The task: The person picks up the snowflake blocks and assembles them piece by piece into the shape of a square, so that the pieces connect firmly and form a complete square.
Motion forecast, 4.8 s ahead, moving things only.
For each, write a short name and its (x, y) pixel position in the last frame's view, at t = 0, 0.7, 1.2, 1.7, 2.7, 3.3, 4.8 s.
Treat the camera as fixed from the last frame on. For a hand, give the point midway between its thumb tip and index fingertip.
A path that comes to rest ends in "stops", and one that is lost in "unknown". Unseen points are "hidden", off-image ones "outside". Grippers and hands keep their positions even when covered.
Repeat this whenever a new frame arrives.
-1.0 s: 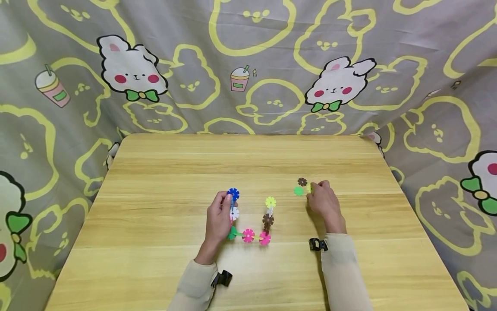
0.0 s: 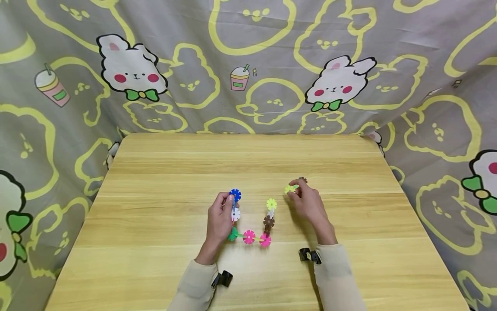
yellow snowflake block: (291, 188) (250, 196) (250, 199) (249, 199) (243, 197) stops
light green snowflake block: (299, 190) (299, 190) (299, 190) (299, 190) (299, 189) (299, 193) (272, 190)
right hand: (290, 190) (251, 200) (250, 202) (248, 202) (299, 186) (299, 194) (272, 190)

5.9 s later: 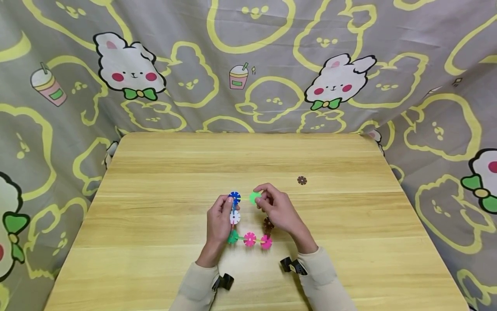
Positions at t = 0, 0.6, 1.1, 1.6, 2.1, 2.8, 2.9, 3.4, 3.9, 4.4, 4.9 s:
light green snowflake block: (255, 198) (254, 198) (253, 198) (249, 198) (245, 197) stops
brown snowflake block: (302, 181) (302, 181) (302, 181) (302, 181) (302, 181) (302, 180) (302, 180) (302, 184) (302, 192) (290, 195) (260, 193)
right hand: (255, 197) (254, 197) (253, 198) (250, 197) (257, 190) (303, 179) (304, 179) (302, 185) (301, 194) (289, 194) (261, 195)

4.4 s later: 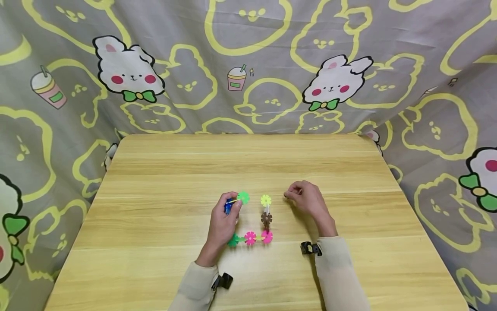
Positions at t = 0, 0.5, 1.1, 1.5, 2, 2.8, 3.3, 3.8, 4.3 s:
brown snowflake block: (288, 195) (258, 193) (253, 200) (252, 199) (250, 196) (250, 196) (252, 199) (252, 200) (253, 203)
right hand: (288, 194) (260, 195) (254, 203) (252, 202) (264, 190) (263, 197) (264, 195) (262, 195) (261, 200)

